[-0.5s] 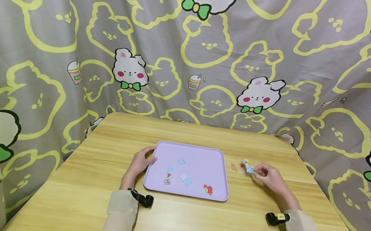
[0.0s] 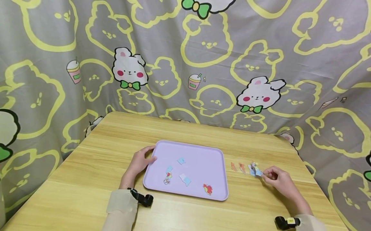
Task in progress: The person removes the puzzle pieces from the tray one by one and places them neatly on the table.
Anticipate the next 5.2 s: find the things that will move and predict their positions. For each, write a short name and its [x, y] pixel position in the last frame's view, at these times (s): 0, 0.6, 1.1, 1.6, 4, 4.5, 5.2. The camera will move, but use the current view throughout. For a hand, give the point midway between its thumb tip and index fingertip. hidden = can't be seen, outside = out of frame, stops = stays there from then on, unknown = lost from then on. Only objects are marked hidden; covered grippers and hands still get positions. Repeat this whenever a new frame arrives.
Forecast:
right hand: [266, 177] [271, 179] [270, 180] [271, 180] [216, 188] [210, 193] [210, 193]

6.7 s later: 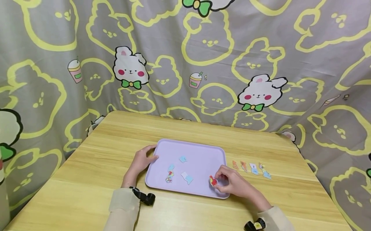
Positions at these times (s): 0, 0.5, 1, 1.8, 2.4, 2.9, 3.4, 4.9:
red puzzle piece: [213, 182] [218, 181] [225, 180] [233, 178] [238, 179] [237, 180] [237, 180] hidden
right hand: [216, 186] [221, 184] [229, 183] [236, 181] [241, 183] [241, 183] [240, 183] [211, 177]

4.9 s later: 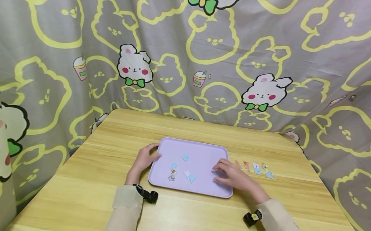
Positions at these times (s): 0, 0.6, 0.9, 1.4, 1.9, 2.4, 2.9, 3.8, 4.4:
white and light blue puzzle piece: [190, 176] [190, 176] [190, 176] [189, 175] [188, 177] [188, 176] [192, 176] [204, 176] [212, 177]
right hand: [214, 177] [197, 177] [190, 177] [188, 178] [187, 180] [188, 178] [192, 178] [204, 178] [212, 179]

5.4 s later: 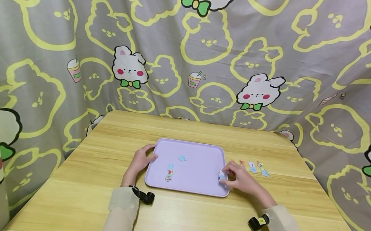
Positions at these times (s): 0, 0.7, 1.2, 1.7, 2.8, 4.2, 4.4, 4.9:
white and light blue puzzle piece: [223, 177] [233, 176] [241, 178] [246, 178] [245, 179] hidden [244, 179] [244, 179]
right hand: [223, 179] [235, 178] [243, 180] [247, 181] [245, 181] [212, 176] [206, 176] [191, 178]

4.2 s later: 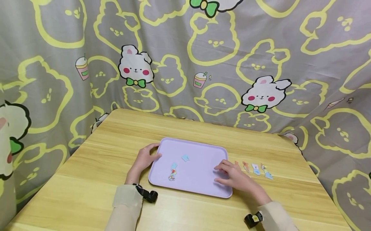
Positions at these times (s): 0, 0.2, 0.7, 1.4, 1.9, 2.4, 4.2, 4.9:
right hand: [215, 177] [210, 177] [194, 178] [180, 175] [173, 175] [172, 177] [178, 182] [181, 176]

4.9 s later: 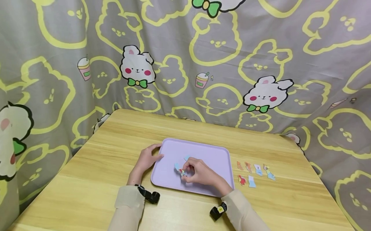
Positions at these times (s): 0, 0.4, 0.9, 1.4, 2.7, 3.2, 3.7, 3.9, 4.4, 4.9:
long multicolored puzzle piece: [180, 171] [185, 171] [196, 171] [207, 172] [245, 178] [254, 181] [261, 182] stops
right hand: [183, 177] [188, 177] [198, 177] [209, 178] [248, 185] [257, 187] [264, 190] stops

